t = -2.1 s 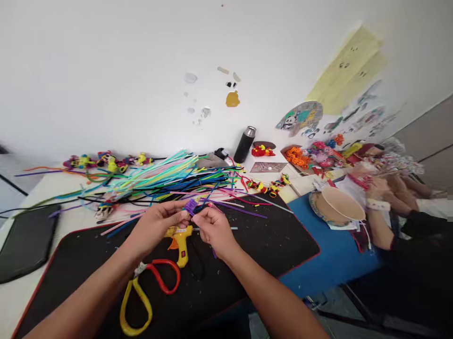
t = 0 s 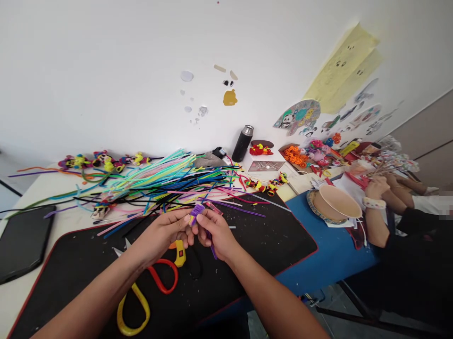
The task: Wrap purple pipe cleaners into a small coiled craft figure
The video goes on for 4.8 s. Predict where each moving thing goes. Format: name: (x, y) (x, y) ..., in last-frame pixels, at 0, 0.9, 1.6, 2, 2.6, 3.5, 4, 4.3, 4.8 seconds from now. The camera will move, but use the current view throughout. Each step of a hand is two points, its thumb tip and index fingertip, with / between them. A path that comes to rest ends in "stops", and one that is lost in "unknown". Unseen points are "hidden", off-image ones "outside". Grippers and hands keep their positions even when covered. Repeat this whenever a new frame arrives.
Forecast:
purple coiled pipe cleaner figure: (197, 212) (192, 218) (187, 215) (188, 217) (189, 219) (190, 217) stops
left hand: (197, 218)/(197, 228) (198, 220)/(197, 219) (191, 212)/(188, 211) (191, 213)/(188, 213) (191, 216)/(192, 214) (194, 215)/(191, 216) (192, 212)/(193, 212) (193, 214)/(196, 213) (195, 215)/(197, 215)

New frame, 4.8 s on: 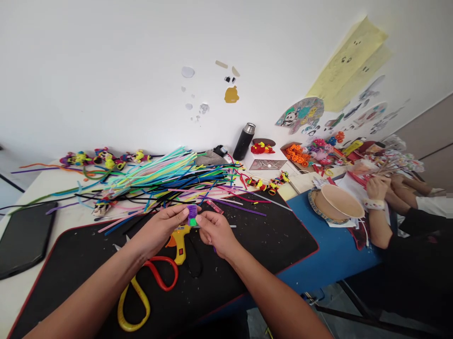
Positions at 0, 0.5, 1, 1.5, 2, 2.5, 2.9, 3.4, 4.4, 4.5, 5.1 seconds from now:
purple coiled pipe cleaner figure: (193, 215) (187, 217) (182, 219) (183, 220) (187, 221) (190, 221) (190, 219) (190, 217) (184, 220) stops
left hand: (195, 213)/(198, 213) (193, 218)/(189, 221) (189, 217)/(184, 222) (186, 218)/(179, 226) (189, 219)/(193, 220) (189, 218)/(198, 218) (192, 213)/(199, 222) (196, 216)/(185, 225) (189, 219)/(180, 226) stops
right hand: (196, 216)/(199, 226) (189, 220)/(194, 227) (189, 221)/(193, 231) (190, 221)/(193, 231) (194, 220)/(198, 229) (194, 222)/(198, 232) (194, 220)/(199, 233) (192, 219)/(195, 228) (190, 223)/(191, 233) (190, 224)/(191, 233) (193, 221)/(194, 230)

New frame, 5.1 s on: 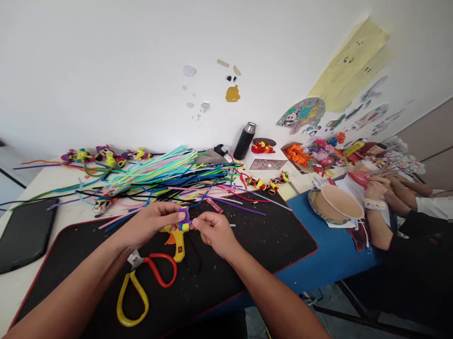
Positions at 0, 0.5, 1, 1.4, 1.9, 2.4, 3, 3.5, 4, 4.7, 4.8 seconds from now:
purple coiled pipe cleaner figure: (185, 218) (190, 218) (192, 217) (192, 210) (186, 212) (185, 214) (187, 217) (189, 217) (190, 216) (193, 212) (193, 211)
left hand: (188, 219)/(182, 225) (191, 217)/(194, 217) (191, 216)/(198, 214) (197, 214)/(196, 216) (191, 213)/(185, 221) (191, 214)/(177, 225) (191, 219)/(186, 225) (191, 214)/(194, 219) (191, 211)/(196, 216) (196, 210)/(187, 225) (197, 209)/(185, 226)
right hand: (192, 219)/(194, 228) (196, 217)/(198, 229) (197, 217)/(196, 230) (194, 213)/(193, 221) (191, 217)/(192, 225) (192, 217)/(194, 228) (195, 217)/(196, 228) (197, 216)/(200, 227) (198, 213)/(203, 229) (198, 213)/(202, 226) (198, 213)/(201, 226)

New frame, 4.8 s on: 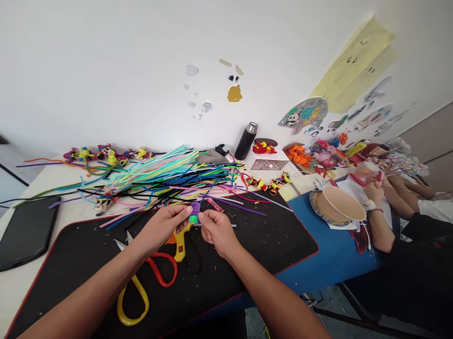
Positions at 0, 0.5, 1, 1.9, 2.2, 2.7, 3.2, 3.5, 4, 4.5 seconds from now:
left hand: (198, 209)/(186, 226) (198, 218)/(182, 226) (195, 216)/(186, 227) (194, 216)/(182, 225) (194, 217)/(186, 226) (198, 215)/(198, 221) (200, 216)/(198, 222) (198, 216)/(200, 219) (199, 216)/(201, 220) (199, 213)/(201, 206)
right hand: (198, 213)/(202, 226) (192, 217)/(195, 227) (194, 217)/(196, 226) (195, 217)/(196, 226) (196, 215)/(199, 225) (197, 214)/(202, 223) (197, 215)/(201, 223) (196, 215)/(201, 224) (197, 217)/(199, 223) (197, 216)/(197, 217)

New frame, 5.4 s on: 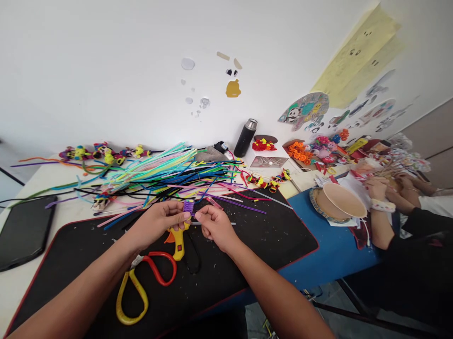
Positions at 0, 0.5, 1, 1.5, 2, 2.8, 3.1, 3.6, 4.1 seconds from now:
left hand: (197, 217)/(188, 218) (193, 216)/(189, 221) (195, 217)/(195, 227) (196, 219)/(197, 231) (192, 220)/(195, 229) (201, 219)/(197, 228) (197, 215)/(195, 226) stops

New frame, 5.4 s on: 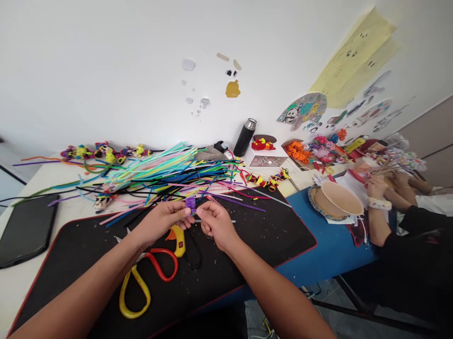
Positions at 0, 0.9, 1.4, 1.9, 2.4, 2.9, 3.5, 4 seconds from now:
purple coiled pipe cleaner figure: (190, 204) (177, 195) (167, 192) (160, 190) (174, 196) (183, 200) (180, 200) (154, 186)
yellow hot glue gun: (178, 233) (178, 233) (172, 232) (174, 227) (192, 202) (198, 199) (202, 198) (194, 199)
left hand: (197, 211)/(193, 220) (180, 204)/(180, 210) (169, 203)/(172, 210) (162, 201)/(166, 210) (178, 204)/(180, 211) (186, 207)/(192, 210) (182, 209)/(188, 212) (157, 192)/(167, 196)
right hand: (197, 209)/(199, 214) (184, 229)/(190, 232) (170, 245)/(186, 240) (180, 230)/(189, 233) (197, 204)/(196, 209) (197, 203)/(197, 208) (200, 202)/(203, 209) (209, 202)/(191, 209)

